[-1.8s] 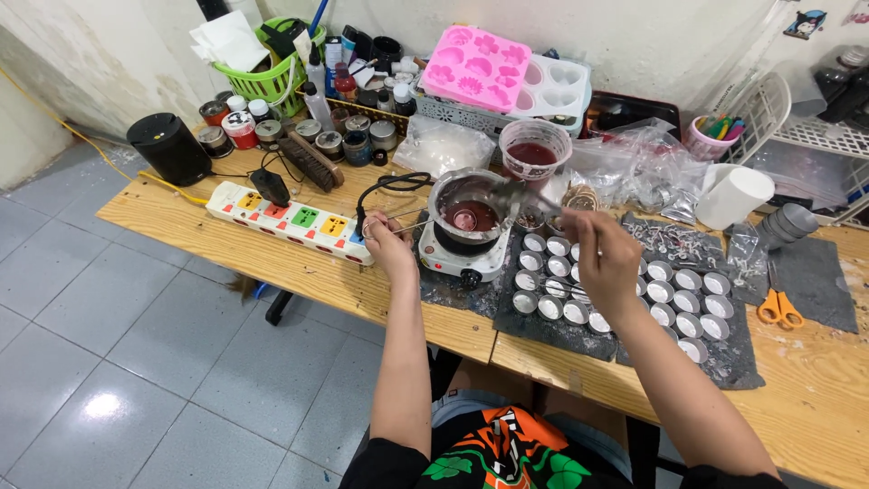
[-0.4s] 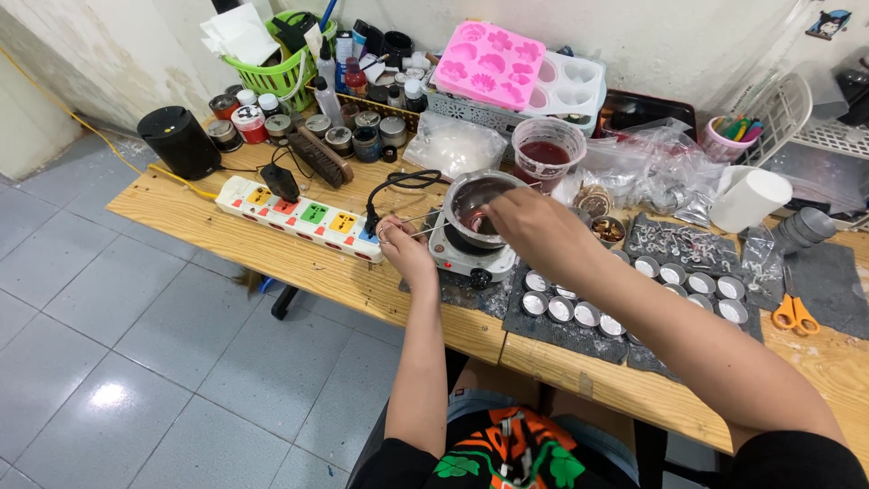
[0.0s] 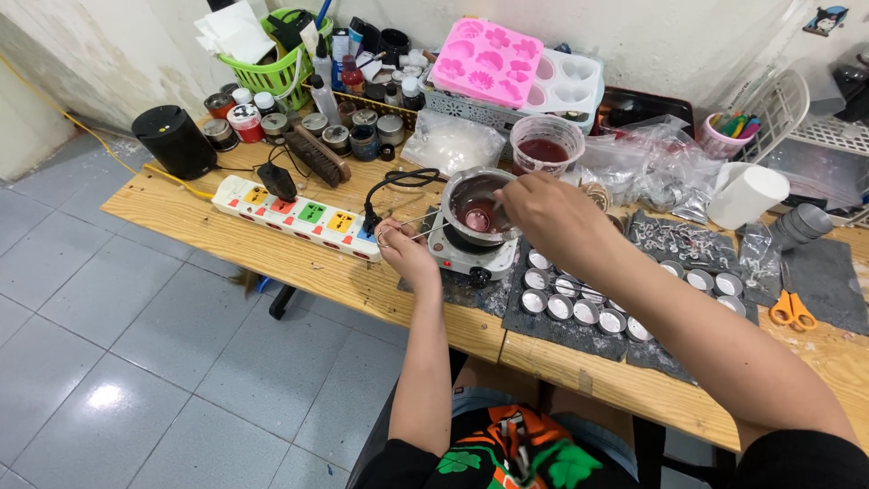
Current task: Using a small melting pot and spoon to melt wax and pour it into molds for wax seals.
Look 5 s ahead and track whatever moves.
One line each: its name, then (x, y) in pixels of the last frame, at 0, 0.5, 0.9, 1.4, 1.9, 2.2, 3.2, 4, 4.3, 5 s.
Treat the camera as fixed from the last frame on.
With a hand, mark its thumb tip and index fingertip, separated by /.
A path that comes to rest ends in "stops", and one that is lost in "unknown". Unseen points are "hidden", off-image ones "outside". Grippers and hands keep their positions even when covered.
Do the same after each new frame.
metal spoon: (501, 211) (508, 210) (508, 215) (512, 218) (538, 206) (530, 191) (499, 181) (501, 187) (484, 193) (497, 185)
left hand: (385, 228)/(397, 225) (387, 230)/(399, 227) (387, 231)/(400, 230) (383, 221)/(398, 222) (380, 210)/(395, 213) (380, 197)/(395, 203) (391, 179)/(400, 188) (393, 183)/(401, 189) (398, 179)/(402, 195) (388, 176)/(404, 188)
right hand: (499, 203)/(517, 204) (516, 204)/(535, 206) (515, 219)/(532, 223) (542, 207)/(549, 210) (567, 206)/(570, 204) (556, 193)/(561, 190) (513, 179)/(517, 178) (519, 187)/(516, 183) (508, 196)/(503, 191) (515, 186)/(509, 184)

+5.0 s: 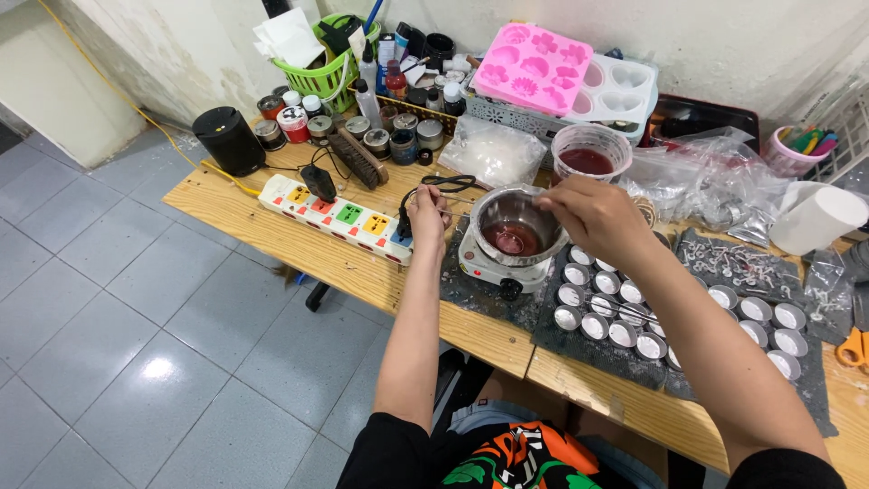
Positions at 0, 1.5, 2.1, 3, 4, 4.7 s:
metal spoon: (530, 202) (527, 209) (509, 192) (515, 185) (538, 224) (541, 228)
left hand: (421, 184)/(436, 196) (404, 211)/(425, 221) (405, 218)/(427, 227) (407, 219)/(429, 230) (410, 226)/(429, 235) (412, 229)/(430, 241)
right hand: (548, 205)/(542, 202) (575, 214)/(580, 217) (572, 225)/(572, 220) (582, 218)/(588, 218) (582, 222)/(570, 224) (632, 313)/(634, 297)

